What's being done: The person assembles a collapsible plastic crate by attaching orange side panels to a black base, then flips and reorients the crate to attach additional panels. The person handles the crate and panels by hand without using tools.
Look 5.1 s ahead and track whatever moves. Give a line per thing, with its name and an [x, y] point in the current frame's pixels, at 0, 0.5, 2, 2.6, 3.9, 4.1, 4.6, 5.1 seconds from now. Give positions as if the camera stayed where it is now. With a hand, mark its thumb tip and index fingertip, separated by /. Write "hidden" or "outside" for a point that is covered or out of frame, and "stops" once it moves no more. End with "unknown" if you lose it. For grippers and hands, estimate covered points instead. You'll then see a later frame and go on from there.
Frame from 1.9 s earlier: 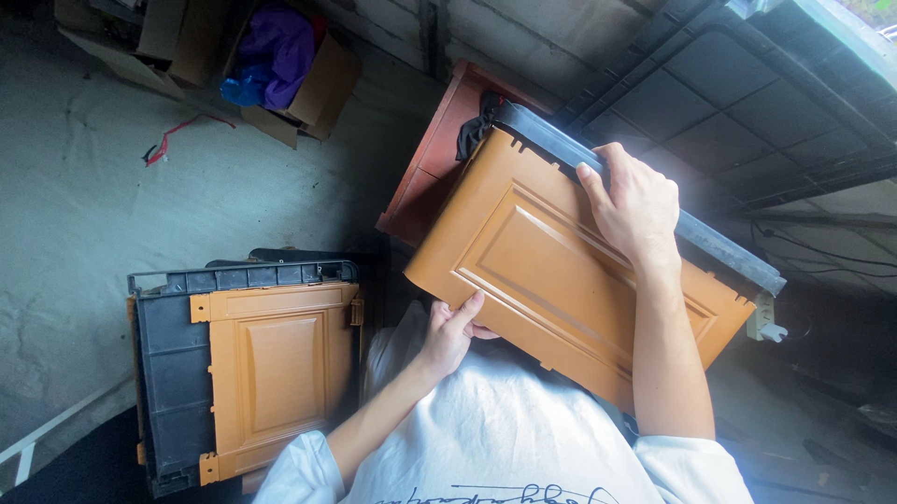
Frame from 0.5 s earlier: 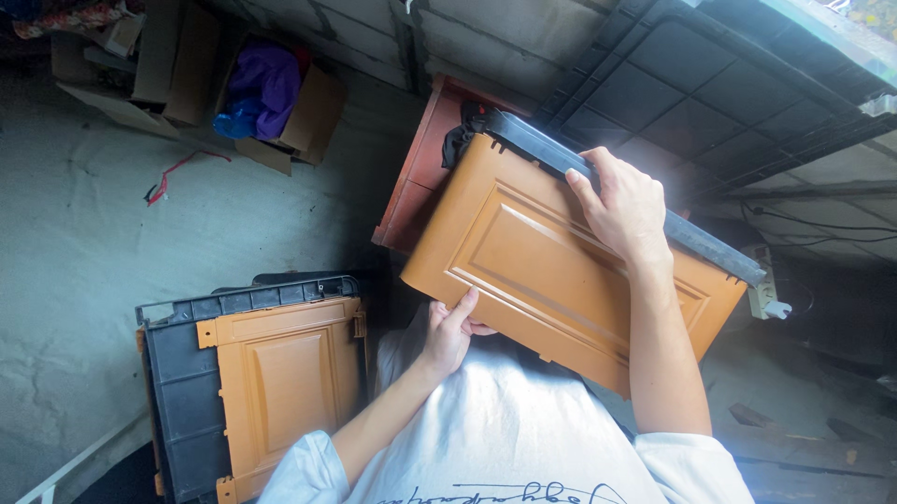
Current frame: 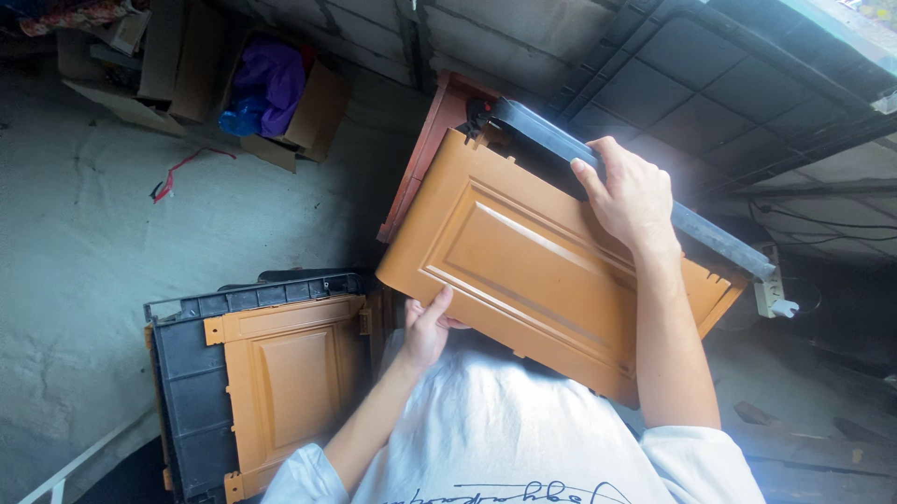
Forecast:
orange plastic panel with curved ends: [547, 269] [544, 279] [552, 314] [559, 309] [568, 284] [565, 280] stops
black crate base with orange sides: [631, 193] [623, 203] [601, 196] stops
left hand: [444, 290]/[457, 282] [450, 292]/[464, 287] [440, 327]/[455, 326] [444, 302]/[461, 301] [457, 287]/[474, 287] [455, 284]/[473, 285] [453, 280]/[471, 279] [453, 276]/[471, 276]
right hand: [575, 161]/[592, 147] [587, 194]/[621, 185] [676, 458]/[643, 418] [634, 449]/[618, 432] [639, 409]/[629, 389] [637, 404]/[625, 387] [633, 395]/[620, 379] [581, 411]/[546, 413]

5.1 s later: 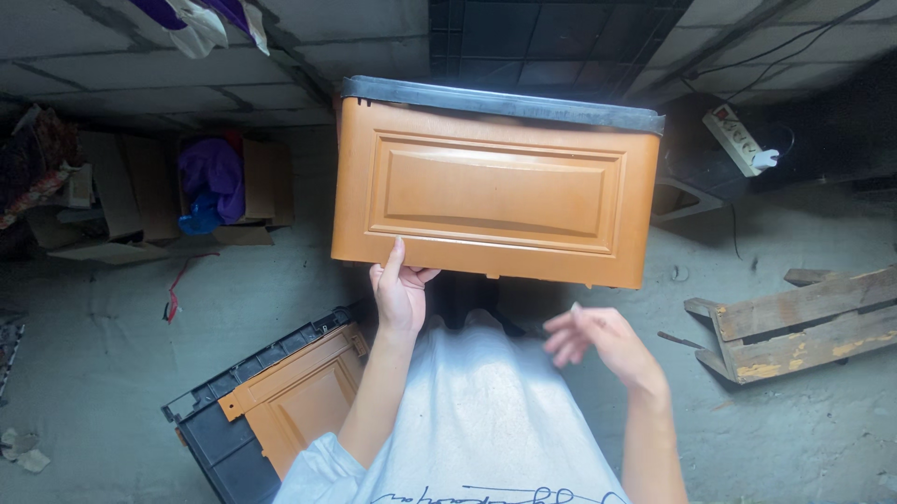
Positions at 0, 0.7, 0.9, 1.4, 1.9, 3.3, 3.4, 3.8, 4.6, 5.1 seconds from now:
orange plastic panel with curved ends: [493, 193] [487, 189] [470, 186] [455, 194] [448, 203] [481, 196] [486, 191] [512, 208] [481, 231] [485, 237]
black crate base with orange sides: [502, 106] [518, 98] [514, 110] [512, 114] [504, 113] [497, 106] [509, 100] [507, 116] [475, 138] [476, 148]
left hand: [393, 242]/[411, 235] [382, 233]/[409, 219] [378, 244]/[401, 232] [388, 268]/[411, 254] [386, 271]/[412, 261] [372, 251]/[394, 227] [381, 250]/[402, 226] [471, 255]/[482, 236] [550, 282]/[532, 268] [543, 287]/[528, 272]
right hand: [571, 308]/[546, 328] [390, 98]/[388, 58] [385, 107]/[389, 79] [370, 125]/[367, 96] [362, 128]/[358, 101] [566, 127]/[564, 87] [603, 127]/[610, 86] [638, 131]/[649, 99] [642, 151]/[628, 126] [637, 163]/[622, 140]

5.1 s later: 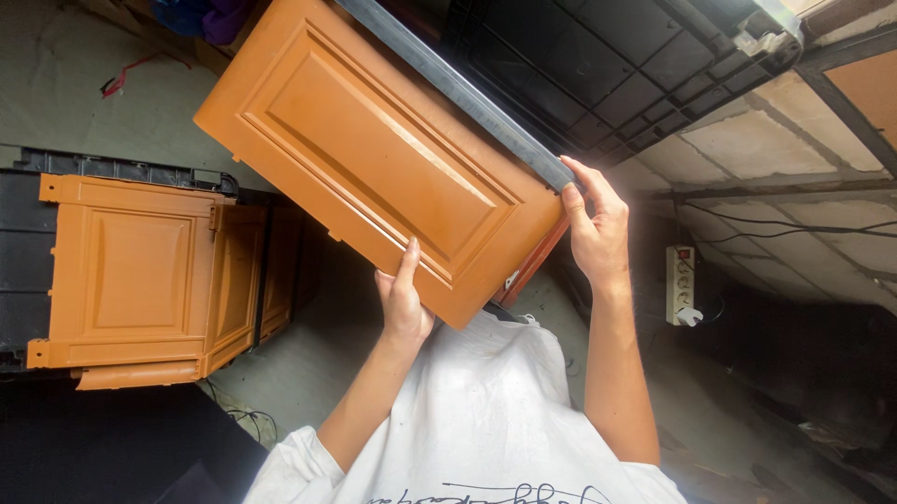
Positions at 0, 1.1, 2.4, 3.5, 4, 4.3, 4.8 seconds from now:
orange plastic panel with curved ends: [385, 154] [384, 153] [402, 127] [406, 157] [410, 147] [421, 157] [416, 139]
black crate base with orange sides: [455, 91] [423, 52] [455, 29] [442, 57] [454, 56] [462, 67] [472, 56]
left hand: [411, 243]/[410, 224] [385, 219]/[404, 207] [290, 143]/[312, 135] [301, 189]/[323, 160] [433, 222]/[432, 205] [442, 230]/[435, 210] [436, 219]/[430, 201]
right hand: [562, 184]/[565, 155] [511, 138]/[531, 116] [345, 5]/outside [555, 122]/[579, 104] [579, 154]/[583, 126] [591, 166]/[585, 141] [567, 170]/[574, 141]

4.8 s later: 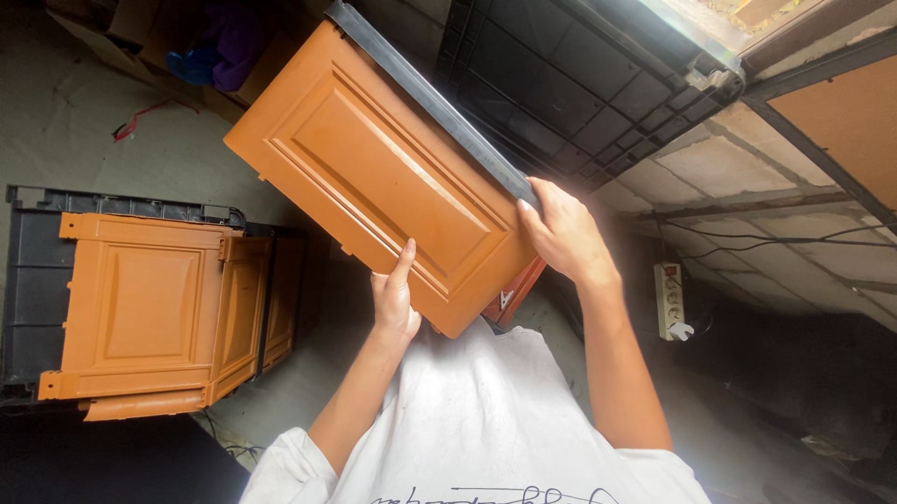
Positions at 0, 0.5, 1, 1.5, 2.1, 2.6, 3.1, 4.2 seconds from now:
orange plastic panel with curved ends: [388, 175] [375, 140] [432, 119] [509, 167] [517, 198] [523, 224] [530, 231] [515, 242]
black crate base with orange sides: [435, 105] [440, 73] [494, 96] [434, 167] [445, 179] [442, 193] [443, 194] [449, 201]
left hand: [408, 245]/[405, 229] [390, 210]/[393, 196] [414, 187]/[417, 198] [490, 222]/[488, 234] [490, 222]/[501, 246] [452, 231]/[459, 223] [395, 254]/[395, 243] [535, 126]/[541, 105]
right hand: [519, 200]/[528, 176] [490, 164]/[511, 152] [508, 205]/[513, 197] [529, 253]/[521, 251] [513, 274]/[502, 270] [510, 268]/[503, 264] [509, 249]/[499, 248] [505, 258]/[493, 262]

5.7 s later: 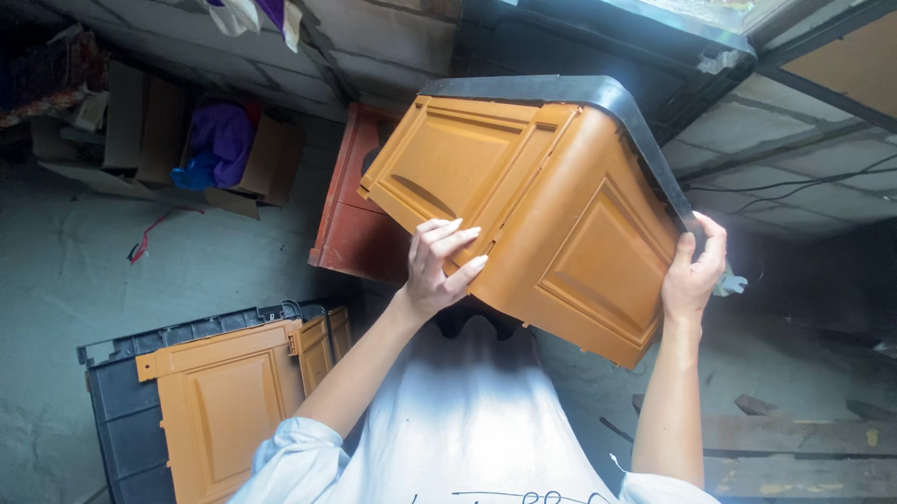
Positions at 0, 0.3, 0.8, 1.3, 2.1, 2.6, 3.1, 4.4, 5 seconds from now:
orange plastic panel with curved ends: [596, 252] [595, 235] [654, 250] [658, 242] [660, 232] [657, 246] [626, 242] [464, 215] [463, 219]
black crate base with orange sides: [512, 161] [517, 155] [527, 159] [518, 161] [511, 162] [506, 162] [484, 164] [478, 135] [472, 133]
left hand: [484, 260]/[484, 259] [499, 256]/[493, 248] [518, 258]/[529, 245] [519, 268]/[530, 252] [525, 262]/[541, 251] [510, 289]/[532, 237] [528, 238]/[508, 159] [440, 232]/[424, 172] [504, 295]/[533, 244]
right hand: [683, 226]/[694, 209] [547, 316]/[610, 240] [557, 302]/[563, 263] [578, 296]/[572, 257] [586, 289]/[590, 240] [565, 293]/[600, 241] [530, 309]/[537, 235] [577, 276]/[596, 257] [546, 283]/[551, 274]

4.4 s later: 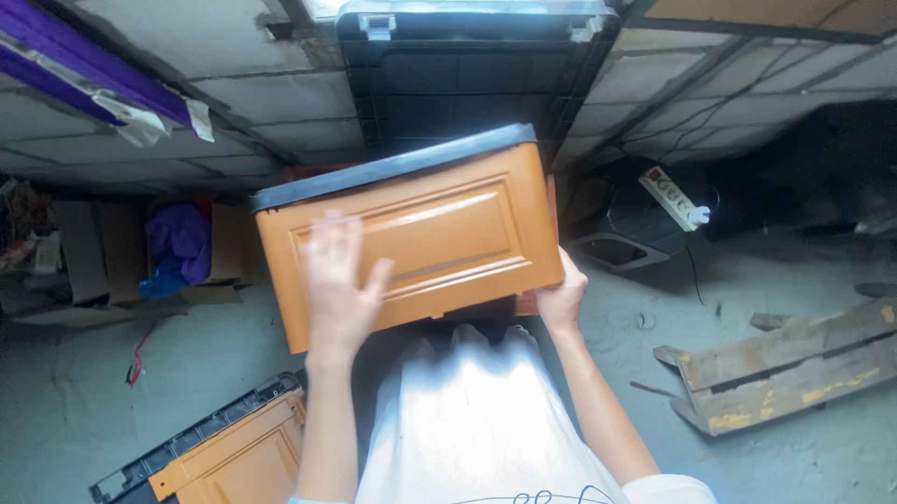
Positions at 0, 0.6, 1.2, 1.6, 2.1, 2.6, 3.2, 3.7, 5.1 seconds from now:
orange plastic panel with curved ends: [413, 241] [415, 245] [390, 234] [355, 264] [344, 257] [363, 253] [355, 271] [357, 271] [364, 264]
black crate base with orange sides: [399, 164] [400, 162] [388, 140] [494, 176] [488, 181] [521, 206] [528, 208] stops
left hand: [388, 266]/[354, 217] [471, 304]/[479, 249] [431, 269]/[443, 240] [378, 321]/[381, 286] [354, 319]/[361, 286] [384, 298]/[375, 272] [398, 300]/[415, 279] [418, 309]/[429, 290] [426, 309]/[434, 294]
right hand: [536, 263]/[546, 240] [516, 277]/[518, 266] [543, 230]/[541, 205] [529, 235]/[519, 213] [533, 249]/[511, 222] [543, 292]/[527, 257] [553, 298]/[540, 264] [546, 299]/[541, 271] [550, 301]/[537, 279]

